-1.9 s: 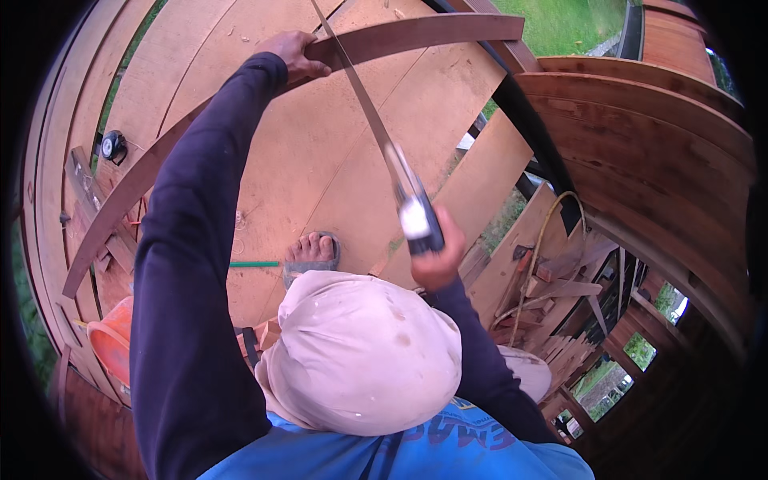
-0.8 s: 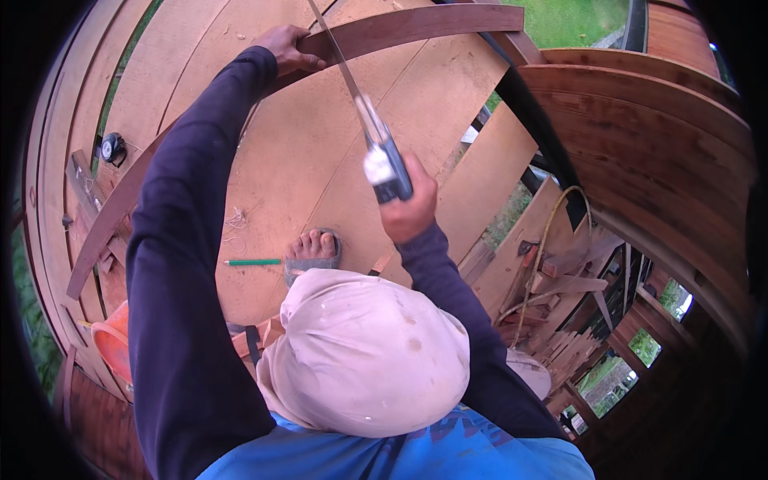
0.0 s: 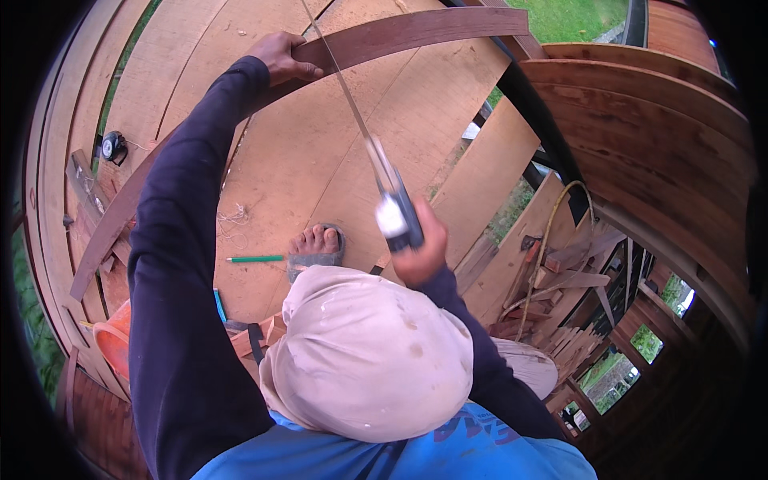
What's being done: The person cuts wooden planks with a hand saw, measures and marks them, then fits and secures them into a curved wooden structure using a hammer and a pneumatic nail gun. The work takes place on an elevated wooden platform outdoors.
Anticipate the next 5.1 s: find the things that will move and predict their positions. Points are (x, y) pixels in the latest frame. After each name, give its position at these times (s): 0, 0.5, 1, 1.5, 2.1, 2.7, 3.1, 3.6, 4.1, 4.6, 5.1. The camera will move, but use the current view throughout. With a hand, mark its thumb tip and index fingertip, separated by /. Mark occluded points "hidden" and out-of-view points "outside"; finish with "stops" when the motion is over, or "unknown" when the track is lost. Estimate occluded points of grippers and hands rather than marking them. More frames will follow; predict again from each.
hand saw: (366, 136) (387, 194) (381, 189) (369, 150) (374, 185) (356, 153) (357, 170) (394, 145) (333, 89) (273, 106) (268, 147)
long reddish-brown wooden plank: (180, 127) (229, 116) (238, 125) (261, 138) (201, 126) (201, 135) (194, 131) (146, 159) (150, 198) (120, 204) (160, 81)
left hand: (319, 73)/(307, 58) (318, 74)/(305, 58) (314, 86)/(299, 68) (330, 111)/(311, 88) (280, 93)/(275, 70) (281, 101)/(276, 73) (269, 97)/(263, 68) (241, 84)/(232, 53) (207, 164)/(192, 126) (195, 136)/(178, 72) (274, 42)/outside
right hand: (394, 229)/(401, 212) (406, 277)/(413, 261) (401, 278)/(408, 261) (390, 248)/(400, 241) (400, 276)/(408, 264) (382, 253)/(390, 239) (381, 259)/(388, 248) (407, 262)/(412, 257) (332, 196)/(344, 171) (250, 196)/(240, 160) (157, 133)/(146, 103)

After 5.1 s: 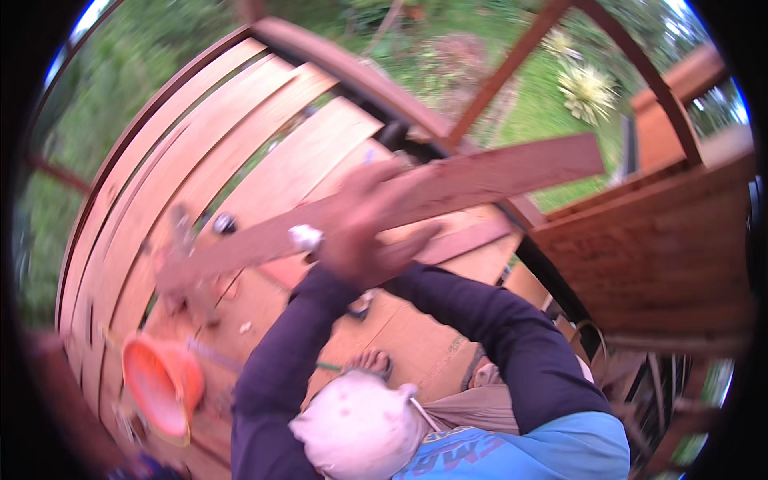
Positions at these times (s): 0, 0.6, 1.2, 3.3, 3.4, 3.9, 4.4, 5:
long reddish-brown wooden plank: (348, 216) (453, 145) (472, 71) (561, 184) (553, 161) (535, 162) (551, 157) (623, 193)
left hand: (421, 227)/(411, 182) (268, 181)/(292, 163) outside (555, 203)/(560, 209) (556, 187)/(557, 195) (579, 199)/(581, 203) (565, 190)/(566, 188) (575, 175)/(581, 178)
right hand: (316, 240)/(305, 218) (439, 164)/(400, 157) (490, 256)/(480, 249) (649, 354)/(647, 351) (643, 338)/(640, 334) (651, 329)/(648, 321) (648, 334)/(647, 324) (645, 318)/(643, 317)

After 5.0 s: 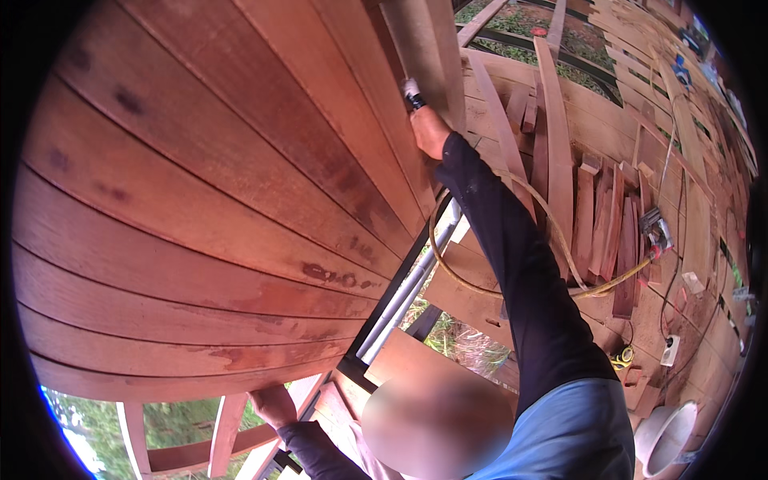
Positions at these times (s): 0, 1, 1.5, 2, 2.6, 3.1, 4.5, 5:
long reddish-brown wooden plank: (228, 422) (231, 409) (236, 406) (259, 403) (249, 420) (246, 419) (236, 419) (258, 393)
left hand: (247, 390)/(246, 369) (244, 402)/(253, 386) (225, 395)/(238, 393) (246, 390)/(261, 386) (239, 394)/(250, 379) (244, 395)/(250, 379) (247, 397)/(248, 386) (245, 386)/(261, 377)
right hand: (412, 110)/(409, 117) (444, 100)/(429, 104) (449, 102)/(436, 101) (448, 107)/(439, 103) (447, 113)/(429, 109) (442, 104)/(430, 101) (432, 117)/(427, 111) (438, 112)/(442, 101)

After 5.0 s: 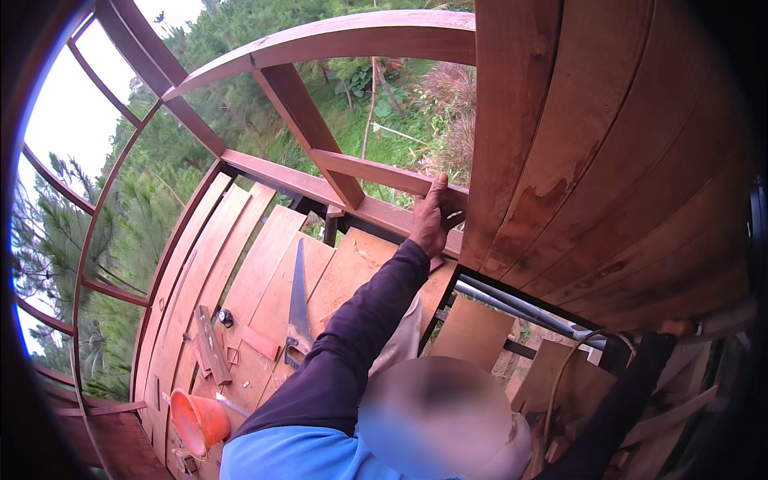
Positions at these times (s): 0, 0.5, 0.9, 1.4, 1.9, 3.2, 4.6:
hand saw: (298, 314) (298, 314) (298, 314) (298, 314) (298, 314) (289, 317) (267, 317)
long reddish-brown wooden plank: (402, 180) (411, 173) (413, 175) (291, 137) (186, 279) (265, 387) (230, 397)
left hand: (437, 176)/(451, 193) (438, 166)/(449, 177) (332, 135)/(343, 138) (161, 62)/(167, 66) (53, 296)/(60, 299) (235, 466)/(239, 475) (258, 338)/(254, 337)
right hand: (676, 308)/(684, 310) (690, 329)/(690, 321) (670, 331)/(670, 319) (519, 324)/(501, 323) (383, 314)/(384, 310) (303, 373)/(291, 358) (290, 348)/(287, 331)

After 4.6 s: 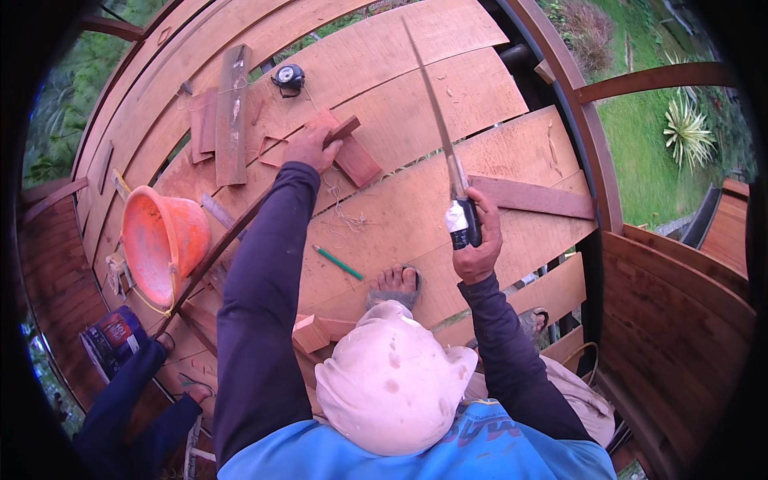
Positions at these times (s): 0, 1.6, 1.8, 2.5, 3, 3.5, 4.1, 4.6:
hand saw: (450, 154) (398, 173) (395, 171) (389, 160) (390, 156) (390, 156) (393, 160) (399, 164)
long reddish-brown wooden plank: (242, 222) (241, 217) (241, 218) (249, 205) (255, 197) stops
left hand: (338, 141)/(326, 134) (335, 114)/(324, 124) (334, 115)/(322, 123) (336, 109)/(324, 121) (333, 110)/(318, 119) (331, 107)/(318, 118) stops
right hand: (453, 219)/(467, 194) (433, 246)/(428, 205) (429, 244)/(426, 205) (430, 233)/(424, 196) (431, 228)/(424, 190) (434, 228)/(428, 189) (433, 232)/(429, 196) (439, 234)/(437, 201)

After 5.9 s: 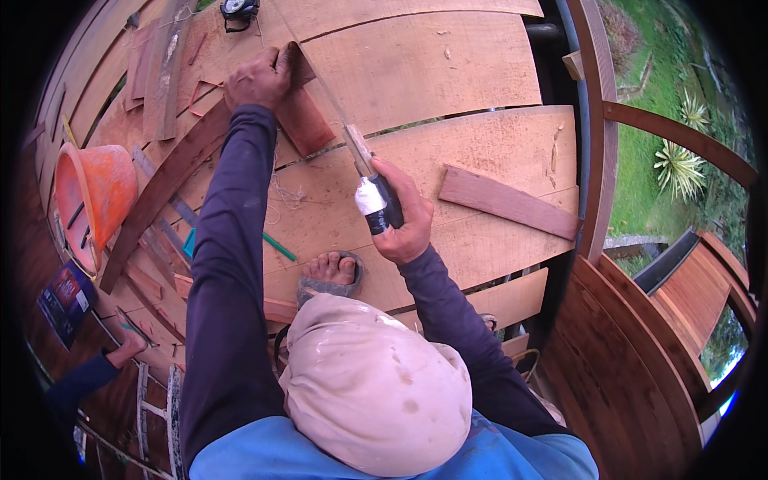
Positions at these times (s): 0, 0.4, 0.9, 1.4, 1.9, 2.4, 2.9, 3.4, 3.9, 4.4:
hand saw: (342, 118) (346, 123) (339, 116) (338, 116) (352, 138) (347, 125) (333, 105) (326, 90) (338, 117) (355, 151)
right hand: (383, 215)/(381, 160) (380, 212)/(383, 168) (373, 204)/(374, 158) (370, 206)/(376, 164) (382, 222)/(388, 183) (373, 209)/(379, 165) (365, 195)/(369, 146) (359, 181)/(364, 136) (366, 208)/(377, 167) (383, 246)/(393, 204)

